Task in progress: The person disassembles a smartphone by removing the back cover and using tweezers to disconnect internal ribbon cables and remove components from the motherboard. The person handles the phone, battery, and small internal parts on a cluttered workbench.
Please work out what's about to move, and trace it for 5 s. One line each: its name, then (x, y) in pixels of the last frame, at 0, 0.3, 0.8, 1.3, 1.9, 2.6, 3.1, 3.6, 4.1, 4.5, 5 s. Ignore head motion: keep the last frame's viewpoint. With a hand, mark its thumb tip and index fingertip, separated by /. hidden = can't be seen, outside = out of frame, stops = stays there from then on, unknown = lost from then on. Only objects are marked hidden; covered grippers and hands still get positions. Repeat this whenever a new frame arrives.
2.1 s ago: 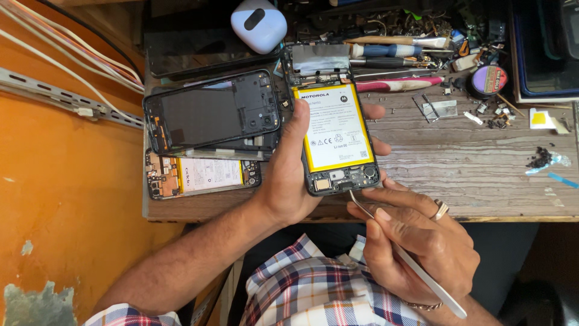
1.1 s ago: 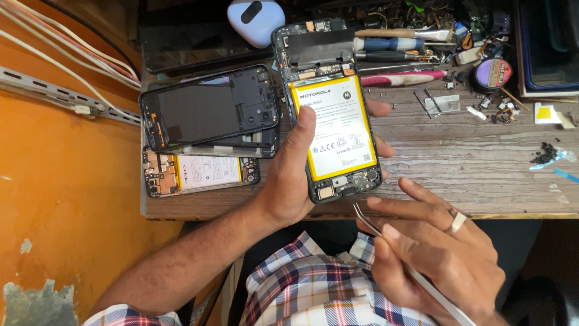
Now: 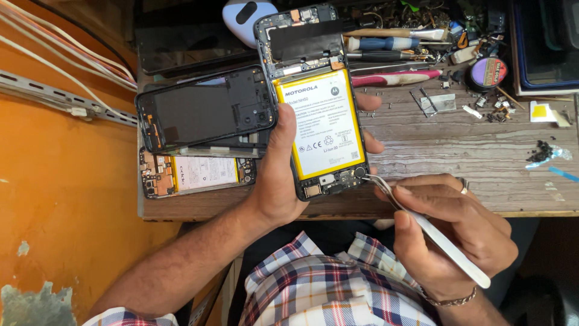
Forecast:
opened Motorola smartphone with yellow-edged battery: (318, 103) (318, 104) (318, 105) (319, 108) (319, 106) (317, 106) (318, 106) (320, 107) (326, 112) stops
curved metal tweezers: (431, 230) (426, 236) (427, 230) (428, 223) (430, 223) (429, 216) (426, 211) (428, 218) (427, 208) stops
left hand: (277, 109)/(349, 87) (277, 108)/(350, 89) (278, 106)/(350, 90) (281, 105)/(350, 81) (281, 105)/(350, 85) (277, 105)/(354, 84) (278, 103)/(351, 88) (282, 103)/(351, 86) (338, 175)/(364, 99) stops
right hand: (393, 196)/(405, 189) (388, 202)/(404, 196) (389, 204)/(400, 192) (392, 199)/(399, 192) (391, 196)/(397, 196) (405, 192)/(398, 187) (412, 190)/(400, 186) (397, 200)/(402, 185) (395, 193)/(398, 185) stops

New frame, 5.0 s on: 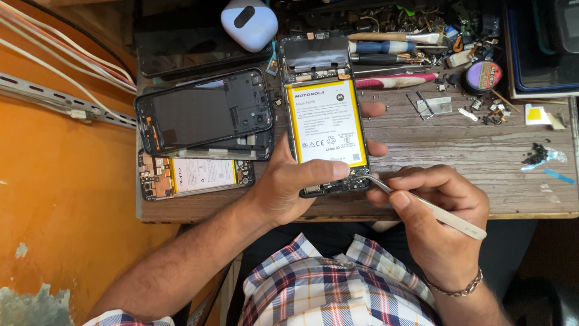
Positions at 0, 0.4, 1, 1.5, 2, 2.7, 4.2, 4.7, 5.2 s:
curved metal tweezers: (425, 206) (424, 210) (425, 206) (424, 205) (422, 207) (421, 208) (421, 213) stops
right hand: (397, 193)/(398, 182) (395, 196)/(398, 186) (396, 193)/(397, 184) (398, 192)/(398, 185) (396, 195)/(400, 188) (394, 196)/(396, 191) (393, 198)/(400, 196) (392, 198)/(398, 196) (392, 196)/(400, 191)

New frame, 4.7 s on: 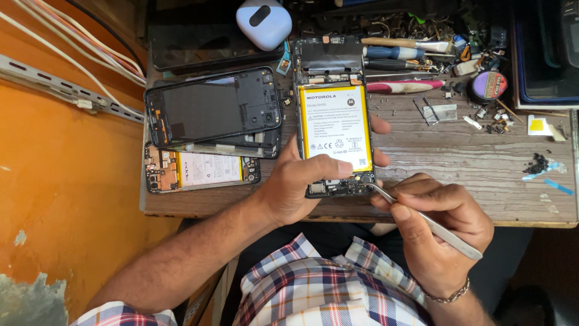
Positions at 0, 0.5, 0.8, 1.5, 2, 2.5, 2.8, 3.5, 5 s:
curved metal tweezers: (427, 221) (426, 220) (425, 223) (422, 226) (423, 222) (416, 248) (414, 248) (421, 253) (433, 212)
right hand: (398, 201)/(404, 200) (398, 199)/(406, 195) (397, 201)/(406, 198) (394, 201)/(402, 202) (394, 202)/(404, 199) (380, 209)/(398, 221) (376, 205)/(395, 217) (373, 220)/(392, 224) (401, 197)/(409, 196)

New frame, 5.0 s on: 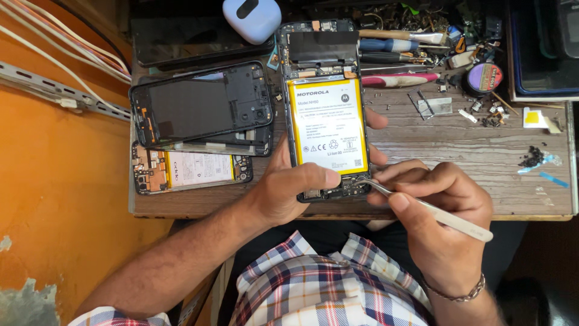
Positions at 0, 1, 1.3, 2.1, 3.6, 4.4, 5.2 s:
curved metal tweezers: (427, 210) (427, 235) (426, 242) (436, 243) (412, 240) (443, 222) (389, 237)
left hand: (330, 180)/(361, 104) (326, 179)/(358, 100) (326, 181)/(359, 105) (334, 183)/(361, 108) (323, 177)/(352, 98) (338, 182)/(358, 106) (326, 176)/(352, 96)
right hand: (395, 195)/(403, 193) (390, 204)/(410, 209) (382, 206)/(405, 212) (384, 216)/(400, 211) (381, 208)/(397, 214) (401, 205)/(414, 206) (358, 215)/(378, 215)

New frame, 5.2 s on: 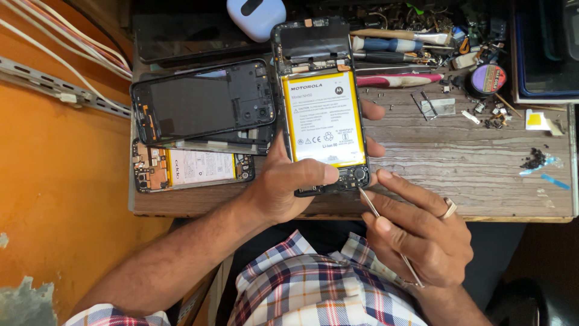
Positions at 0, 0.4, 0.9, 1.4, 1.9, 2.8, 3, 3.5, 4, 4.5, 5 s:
opened Motorola smartphone with yellow-edged battery: (320, 106) (322, 110) (316, 109) (316, 106) (318, 104) (306, 98) (305, 98) (309, 100) (321, 101) (325, 101) (327, 105)
curved metal tweezers: (392, 237) (378, 237) (407, 243) (396, 245) (404, 250) (393, 231) (386, 237) (385, 238) (423, 213) (419, 203) (423, 202)
left hand: (330, 175)/(356, 95) (326, 174)/(358, 97) (325, 175)/(354, 96) (333, 176)/(352, 93) (336, 177)/(353, 97) (331, 155)/(347, 95) (321, 134)/(346, 94) (311, 123)/(351, 96) (292, 111)/(355, 99) stops
right hand: (360, 215)/(381, 215) (351, 218)/(371, 218) (374, 214)/(403, 217) (359, 209)/(387, 222) (363, 209)/(385, 225) (370, 206)/(394, 209) (355, 207)/(382, 213) (353, 209)/(380, 213) (384, 198)/(400, 193) (390, 195)/(395, 187) (395, 193)/(400, 189)

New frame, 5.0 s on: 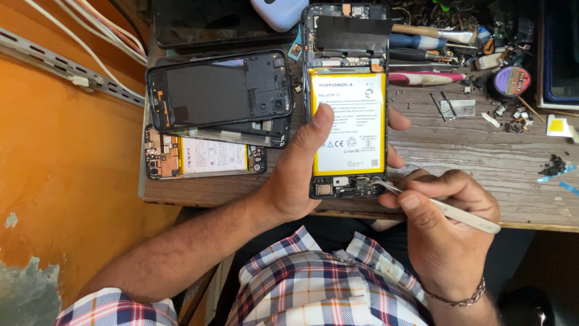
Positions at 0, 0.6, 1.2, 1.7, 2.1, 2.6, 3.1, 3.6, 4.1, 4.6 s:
opened Motorola smartphone with yellow-edged battery: (347, 103) (345, 105) (333, 98) (314, 104) (426, 148) (480, 147) (409, 172) (387, 162) (388, 155) (388, 155)
curved metal tweezers: (438, 206) (439, 211) (414, 246) (432, 225) outside outside (578, 138) outside (472, 174) (463, 180)
left hand: (317, 105)/(383, 104) (313, 109)/(378, 102) (308, 122)/(373, 93) (355, 173)/(349, 63) (463, 295)/(425, 87) (399, 207)/(424, 169) (425, 174)/(421, 95) (392, 133)/(364, 94) (388, 117)/(365, 89) (389, 121)/(364, 89)
right hand: (409, 196)/(415, 192) (411, 198)/(418, 201) (376, 222)/(401, 212) (398, 192)/(392, 157) (531, 161)/(554, 119) outside (461, 138)/(504, 95) outside (446, 138)/(468, 128) (434, 131)/(456, 132)

